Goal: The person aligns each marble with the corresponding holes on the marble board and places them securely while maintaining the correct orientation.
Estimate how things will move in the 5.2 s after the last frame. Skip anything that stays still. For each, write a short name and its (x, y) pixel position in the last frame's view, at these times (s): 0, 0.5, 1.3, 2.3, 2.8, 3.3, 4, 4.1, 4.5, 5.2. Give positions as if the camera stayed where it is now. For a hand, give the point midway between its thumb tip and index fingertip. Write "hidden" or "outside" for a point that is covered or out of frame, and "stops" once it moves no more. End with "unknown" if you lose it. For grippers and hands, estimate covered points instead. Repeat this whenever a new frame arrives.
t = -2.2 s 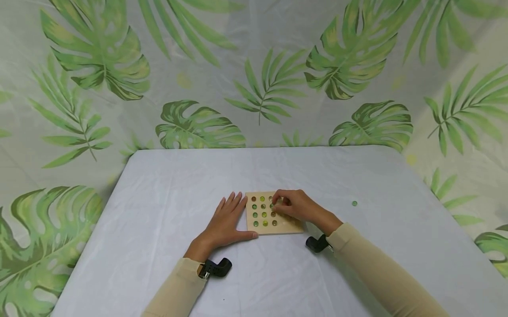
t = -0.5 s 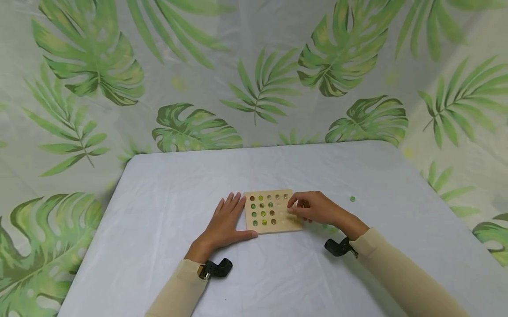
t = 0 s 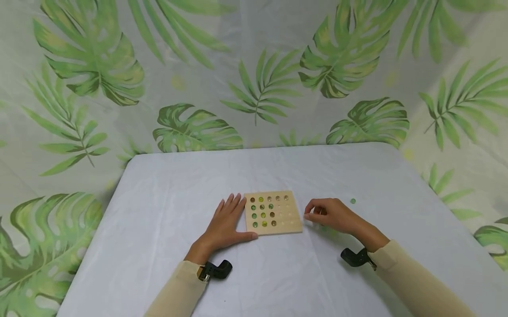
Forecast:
green glass marble: hidden (324, 227) (324, 227) (325, 228) (317, 223) (304, 216) (289, 208) (288, 207) (281, 205) (280, 205)
right hand: (308, 216) (320, 220) (327, 228) (326, 228) (320, 223) (307, 216) (291, 208) (290, 208) (285, 206) (282, 206)

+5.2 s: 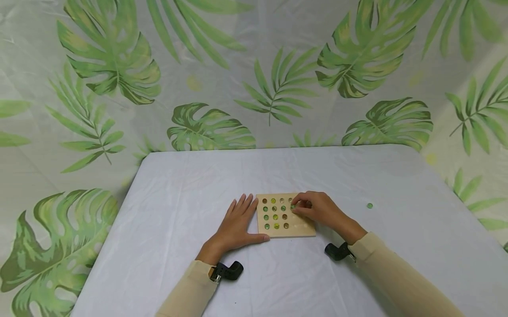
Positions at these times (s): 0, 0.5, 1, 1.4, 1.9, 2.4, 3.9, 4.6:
right hand: (295, 208) (295, 208) (295, 209) (296, 208) (301, 206) (318, 208) (355, 225) (358, 232)

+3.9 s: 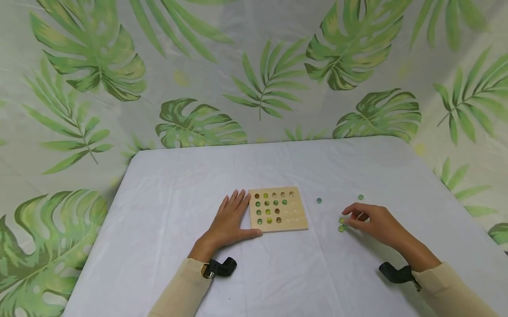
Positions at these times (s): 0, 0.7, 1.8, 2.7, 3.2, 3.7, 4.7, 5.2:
green glass marble: (345, 225) (345, 225) (345, 225) (342, 223) (333, 218) (316, 209) (300, 198) (294, 200)
right hand: (346, 218) (349, 224) (346, 226) (344, 224) (336, 219) (320, 210) (302, 198) (296, 200)

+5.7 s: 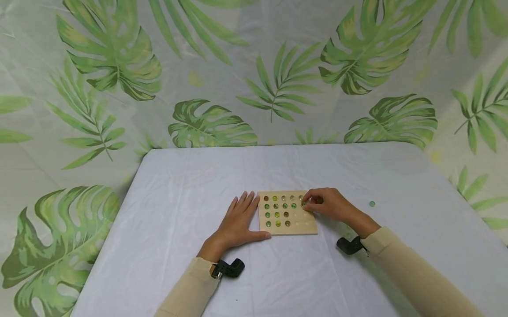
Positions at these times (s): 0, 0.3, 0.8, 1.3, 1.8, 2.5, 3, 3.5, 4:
right hand: (305, 205) (305, 205) (305, 205) (306, 206) (312, 207) (329, 213) (340, 221) (346, 228) (349, 233)

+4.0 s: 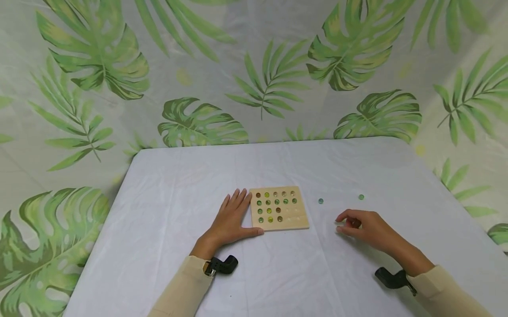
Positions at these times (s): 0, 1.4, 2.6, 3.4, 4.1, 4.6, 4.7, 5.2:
yellow-green glass marble: (339, 230) (337, 227) (310, 215) (302, 214) (297, 213) (290, 211) stops
right hand: (339, 226) (339, 228) (313, 214) (304, 214) (298, 214) (292, 212) stops

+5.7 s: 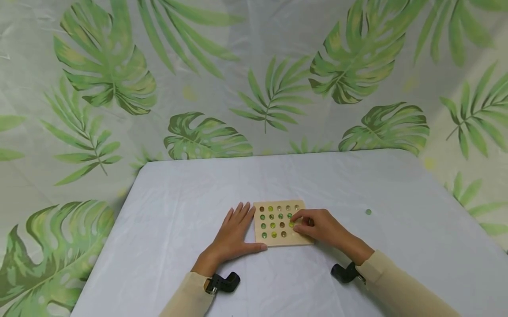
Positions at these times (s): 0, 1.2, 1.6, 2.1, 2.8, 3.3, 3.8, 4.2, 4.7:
yellow-green glass marble: hidden hidden (347, 233) (347, 233) (347, 233) (348, 233) (347, 232) (340, 229) (325, 226)
right hand: (295, 225) (324, 221) (333, 220) (344, 225) (350, 231) (350, 234) (349, 233) (341, 230) (328, 226)

